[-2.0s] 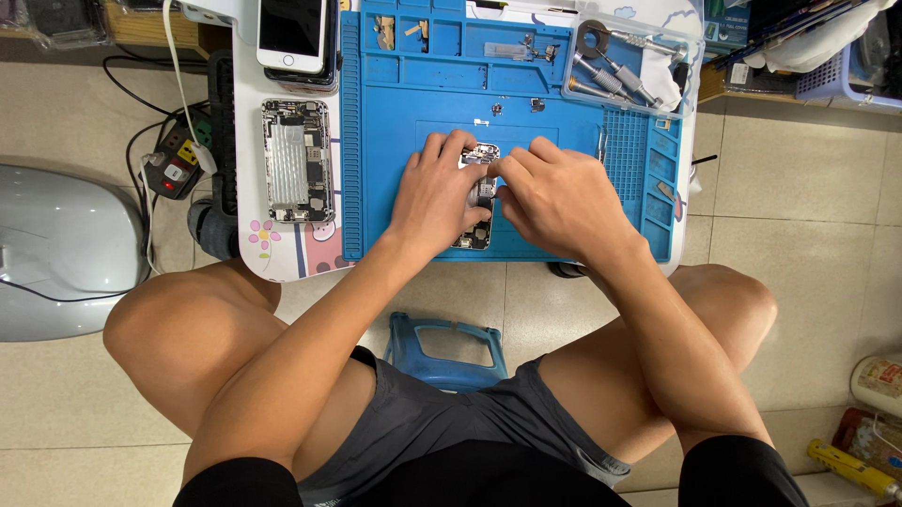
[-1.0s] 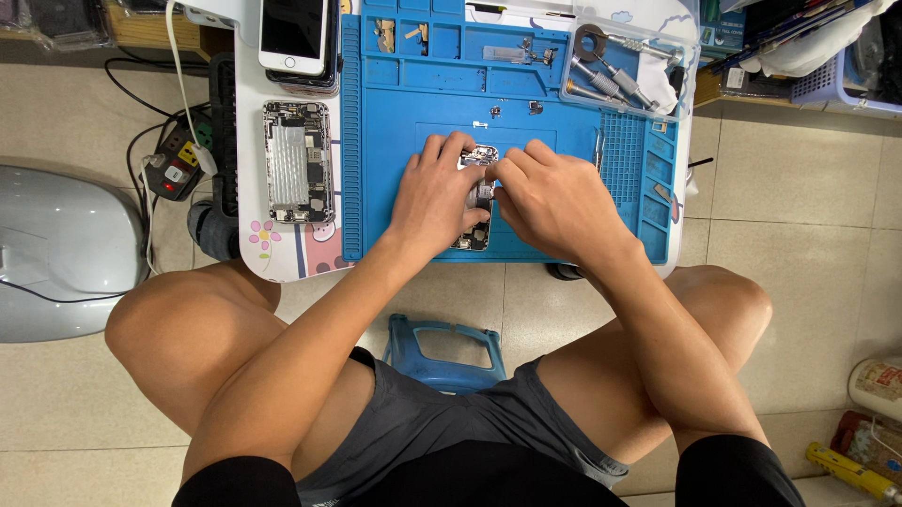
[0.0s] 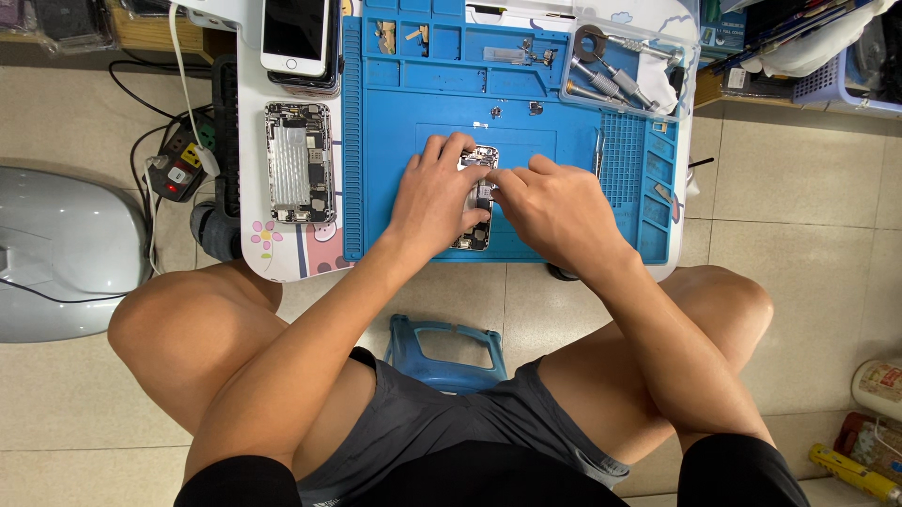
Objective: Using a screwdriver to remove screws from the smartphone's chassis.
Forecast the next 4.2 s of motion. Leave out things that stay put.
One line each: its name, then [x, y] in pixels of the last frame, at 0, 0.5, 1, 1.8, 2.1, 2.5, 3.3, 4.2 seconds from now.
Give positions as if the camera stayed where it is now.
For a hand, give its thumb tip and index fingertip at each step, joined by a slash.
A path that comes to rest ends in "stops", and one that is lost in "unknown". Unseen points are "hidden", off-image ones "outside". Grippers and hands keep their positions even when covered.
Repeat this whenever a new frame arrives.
left hand: [480, 218]/[483, 180] [480, 217]/[484, 181] [481, 218]/[482, 177] [479, 218]/[480, 185] [473, 230]/[474, 201] [445, 259]/[466, 227] [450, 250]/[460, 231] [495, 244]/[491, 229]
right hand: [501, 184]/[506, 190] [501, 186]/[504, 184] [506, 182]/[517, 202] [501, 183]/[507, 192] [500, 183]/[508, 195] [499, 180]/[504, 190] [585, 166]/[591, 166] [607, 174]/[600, 182]

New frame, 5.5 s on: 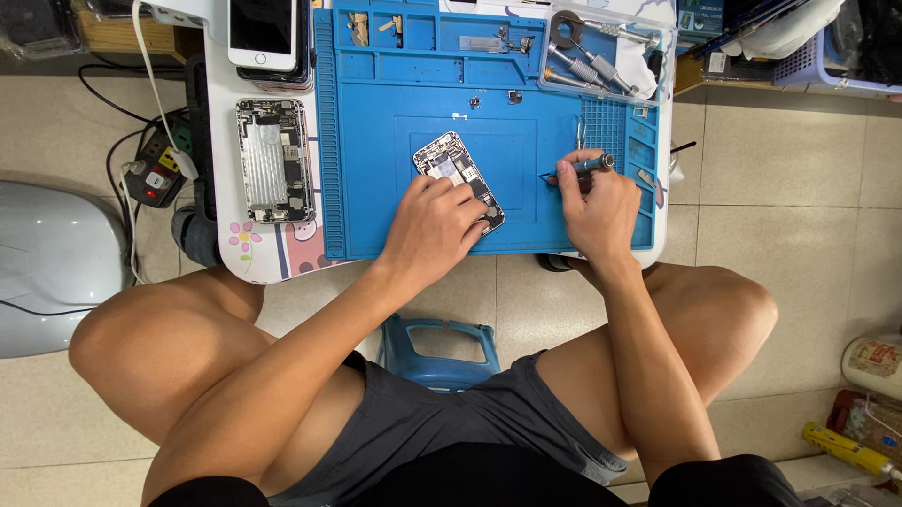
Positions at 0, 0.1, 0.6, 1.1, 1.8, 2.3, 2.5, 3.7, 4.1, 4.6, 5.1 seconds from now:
blue precision screwdriver: [582, 168] [582, 167] [582, 176] [564, 179] [569, 181] [571, 184] [571, 184] [538, 173] [524, 177] stops
left hand: [486, 222]/[480, 215] [485, 221]/[481, 215] [498, 204]/[507, 185] [506, 205]/[508, 189] [507, 202]/[513, 198] [504, 204]/[510, 200] [504, 203]/[510, 199] [475, 241]/[474, 188] stops
right hand: [564, 161]/[564, 167] [564, 160]/[564, 165] [581, 165]/[562, 179] [568, 167]/[547, 179] [575, 170]/[553, 180] [575, 173]/[553, 183] [572, 173]/[553, 181] [514, 165]/[519, 177] [500, 175]/[506, 182] stops

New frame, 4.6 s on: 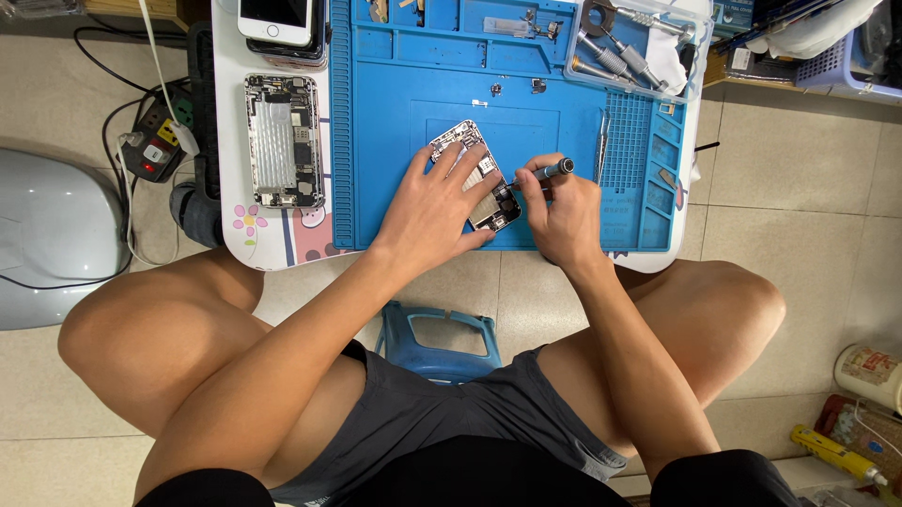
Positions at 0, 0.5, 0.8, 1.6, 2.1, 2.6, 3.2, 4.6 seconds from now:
blue precision screwdriver: [544, 172] [540, 172] [538, 174] [535, 173] [532, 168] [517, 182] [511, 175] hidden
right hand: [521, 169]/[525, 175] [514, 171]/[523, 177] [513, 172]/[523, 178] [503, 170]/[508, 167] [514, 162]/[529, 152] [515, 174]/[529, 173] [517, 161]/[529, 172] [511, 169]/[518, 168]

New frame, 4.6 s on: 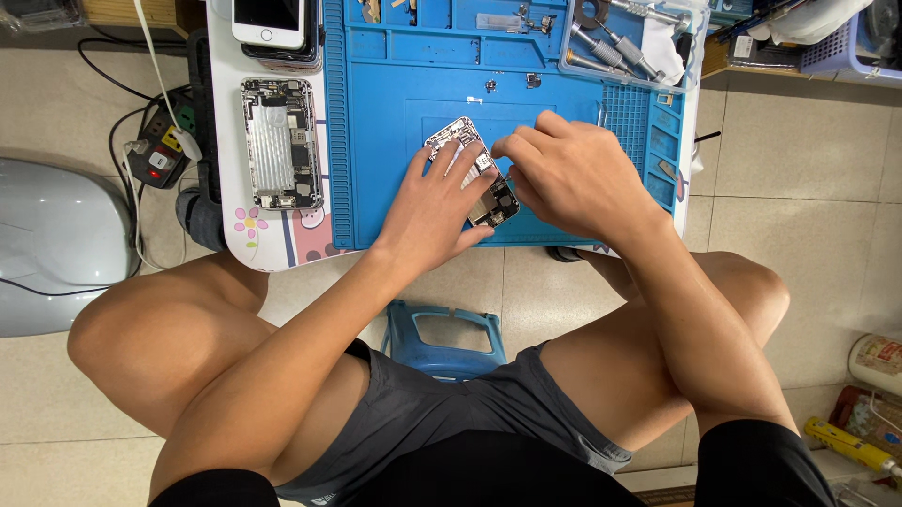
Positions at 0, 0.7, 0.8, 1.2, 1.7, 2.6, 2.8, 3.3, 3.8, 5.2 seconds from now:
opened smartphone chassis: [474, 173] [472, 174] [472, 174] [473, 173] [473, 174] [473, 174] [471, 173] [472, 173] [474, 172] [485, 187]
blue precision screwdriver: hidden hidden [511, 174] hidden hidden hidden hidden hidden [545, 157] [644, 40]
left hand: [493, 230]/[491, 176] [493, 229]/[491, 175] [493, 229]/[491, 175] [492, 230]/[490, 176] [493, 230]/[491, 177] [492, 230]/[477, 186] [491, 229]/[479, 185] [488, 232]/[479, 190] [486, 232]/[479, 189] [482, 170]/[497, 163]
right hand: [509, 164]/[516, 163] [512, 159]/[518, 165] [512, 158]/[523, 167] [512, 161]/[524, 170] [511, 163]/[513, 158] [516, 157]/[523, 167] [510, 162]/[522, 170] [513, 155]/[524, 170] [552, 134]/[546, 126] [654, 45]/[643, 30]

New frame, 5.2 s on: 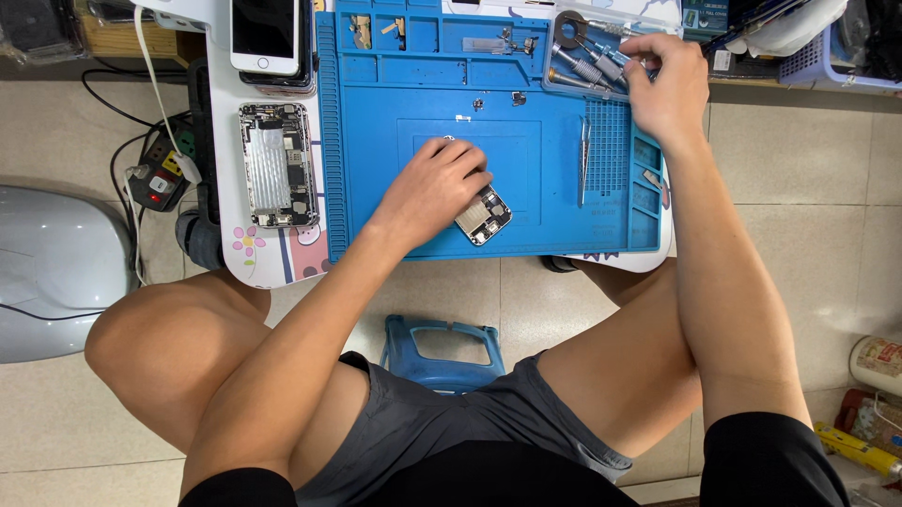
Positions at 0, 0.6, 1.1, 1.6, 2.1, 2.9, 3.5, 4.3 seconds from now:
opened smartphone chassis: [475, 201] [465, 194] [459, 198] stops
metal tweezers: [584, 159] [585, 146] [523, 194] [503, 186] [497, 184] [493, 186] [490, 189] [486, 191]
left hand: [471, 185]/[486, 178] [461, 187]/[455, 171] stops
right hand: [631, 63]/[619, 50] [578, 148]/[594, 149] [524, 190]/[520, 184] [502, 194]/[502, 190] stops

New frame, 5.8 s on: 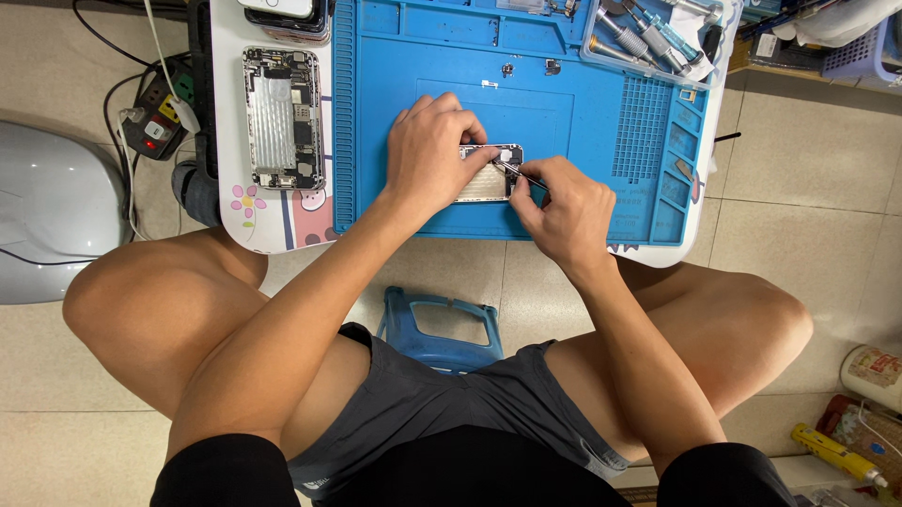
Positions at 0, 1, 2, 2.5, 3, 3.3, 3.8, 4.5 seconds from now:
left hand: [489, 155]/[480, 147] [489, 154]/[479, 146] [488, 153]/[484, 144] [489, 149]/[485, 145] [492, 149]/[486, 147] [491, 149]/[487, 147] [470, 164]/[479, 153] [499, 216]/[494, 168]

